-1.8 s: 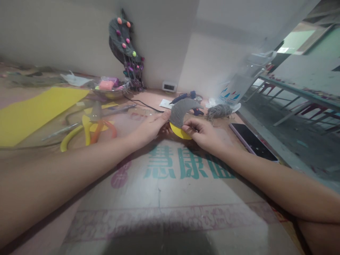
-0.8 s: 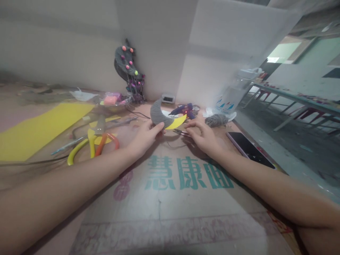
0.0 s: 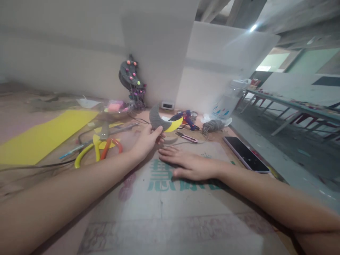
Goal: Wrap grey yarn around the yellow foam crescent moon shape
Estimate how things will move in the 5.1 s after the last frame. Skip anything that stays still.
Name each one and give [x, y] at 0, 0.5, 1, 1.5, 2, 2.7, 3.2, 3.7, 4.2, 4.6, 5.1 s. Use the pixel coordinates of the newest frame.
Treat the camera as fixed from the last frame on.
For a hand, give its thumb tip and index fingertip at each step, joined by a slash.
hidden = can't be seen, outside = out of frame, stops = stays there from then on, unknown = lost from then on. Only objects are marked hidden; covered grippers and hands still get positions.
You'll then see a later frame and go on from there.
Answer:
blue hot glue gun: [184, 118] [184, 118] [184, 114] [203, 112] [195, 138] [192, 139] [192, 140] [192, 139] [193, 138] stops
left hand: [165, 126]/[163, 129] [161, 123]/[162, 132] [167, 128]/[165, 138] [166, 127]/[164, 133] stops
right hand: [177, 173]/[160, 166] [200, 121]/[199, 122] [183, 120]/[186, 120] [197, 120]/[195, 122] [189, 142]/[191, 146] [188, 143]/[192, 145] [188, 143]/[191, 145] [187, 143]/[191, 145] [188, 142]/[191, 145] stops

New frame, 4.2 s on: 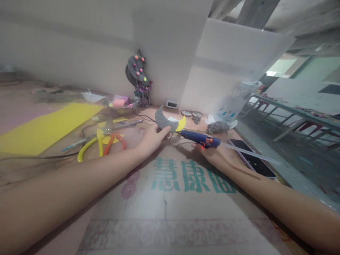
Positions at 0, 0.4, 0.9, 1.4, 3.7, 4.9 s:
blue hot glue gun: [200, 139] [201, 138] [202, 137] hidden hidden [205, 134]

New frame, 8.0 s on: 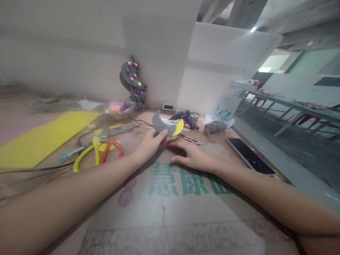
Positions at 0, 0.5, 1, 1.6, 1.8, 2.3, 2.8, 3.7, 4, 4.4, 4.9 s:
yellow foam crescent with grey yarn: [164, 127] [168, 130] [171, 139] [177, 140] [177, 140] [176, 134] [176, 134] [178, 137] [177, 137] [177, 138] [172, 131]
left hand: [169, 130]/[166, 139] [171, 135]/[167, 144] [170, 136]/[172, 130] [180, 148]/[178, 139] [179, 146]/[177, 139] [177, 143]/[175, 135] [177, 143]/[175, 135] [173, 138]/[176, 140] [171, 134]/[173, 142] [171, 134]/[172, 143] [166, 129]/[170, 133]
right hand: [171, 159]/[167, 149] [183, 148]/[174, 143] [186, 144]/[177, 139] [195, 133]/[187, 130] [197, 130]/[188, 127] [192, 137]/[184, 136] [191, 140]/[187, 141] [189, 137]/[188, 141] [187, 138]/[186, 142] [188, 135]/[186, 137] [195, 127]/[196, 126]

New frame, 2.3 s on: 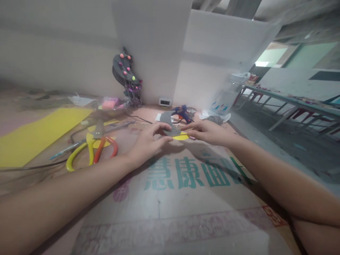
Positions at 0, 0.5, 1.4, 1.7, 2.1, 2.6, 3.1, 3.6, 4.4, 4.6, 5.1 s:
yellow foam crescent with grey yarn: [172, 130] [172, 129] [174, 132] [173, 132] [173, 134] [168, 126] [172, 127] [174, 122] [171, 128] stops
left hand: [172, 138]/[171, 130] [172, 138]/[171, 130] [169, 133]/[171, 135] [166, 129]/[168, 137] [166, 129]/[167, 138] [161, 124]/[165, 128] [164, 127]/[170, 128] [164, 127]/[166, 135] [169, 136]/[169, 127] [169, 135]/[169, 126] [163, 126]/[167, 127]
right hand: [187, 132]/[180, 131] [187, 135]/[183, 137] [184, 132]/[184, 136] [183, 133]/[182, 137] [184, 130]/[182, 132] [191, 121]/[191, 121] [180, 132]/[183, 140] [184, 128]/[187, 138] [179, 133]/[182, 142] [179, 133]/[182, 141] [181, 132]/[183, 139]

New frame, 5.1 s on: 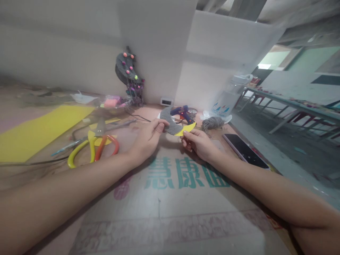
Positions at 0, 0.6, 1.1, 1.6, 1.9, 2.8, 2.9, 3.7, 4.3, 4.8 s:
yellow foam crescent with grey yarn: [173, 127] [173, 127] [174, 129] [175, 131] stops
left hand: [165, 125]/[168, 127] [168, 134]/[170, 128] [167, 129]/[168, 127] [169, 132]/[170, 129] stops
right hand: [182, 132]/[184, 139] [184, 130]/[184, 139] [185, 135]/[181, 130] [190, 130]/[186, 129] [189, 134]/[188, 136] [189, 137]/[188, 137] [192, 133]/[189, 135] [185, 139]/[181, 134] stops

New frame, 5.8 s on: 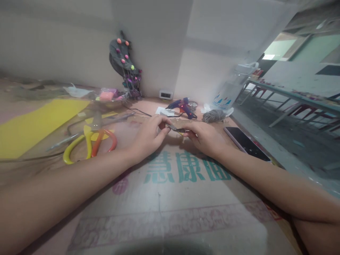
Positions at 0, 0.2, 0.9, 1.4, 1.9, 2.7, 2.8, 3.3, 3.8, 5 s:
yellow foam crescent with grey yarn: [175, 129] [175, 129] [171, 120] [169, 120] [169, 121] [170, 123] [171, 123] [173, 125] [165, 117] [164, 129]
left hand: [167, 129]/[171, 125] [167, 129]/[170, 125] [165, 123]/[166, 113] [166, 123]/[169, 124] [166, 124]/[169, 125] [167, 125]/[170, 126] [167, 125]/[171, 126] [169, 128]/[171, 129] [164, 119]/[166, 120] [171, 125]/[165, 135]
right hand: [184, 131]/[178, 129] [187, 128]/[183, 122] [189, 125]/[183, 124] [187, 126]/[186, 129] [188, 126]/[187, 129] [187, 127]/[186, 130] [187, 128]/[186, 130] [185, 127]/[185, 131] [185, 131]/[186, 132] [176, 134]/[174, 136]

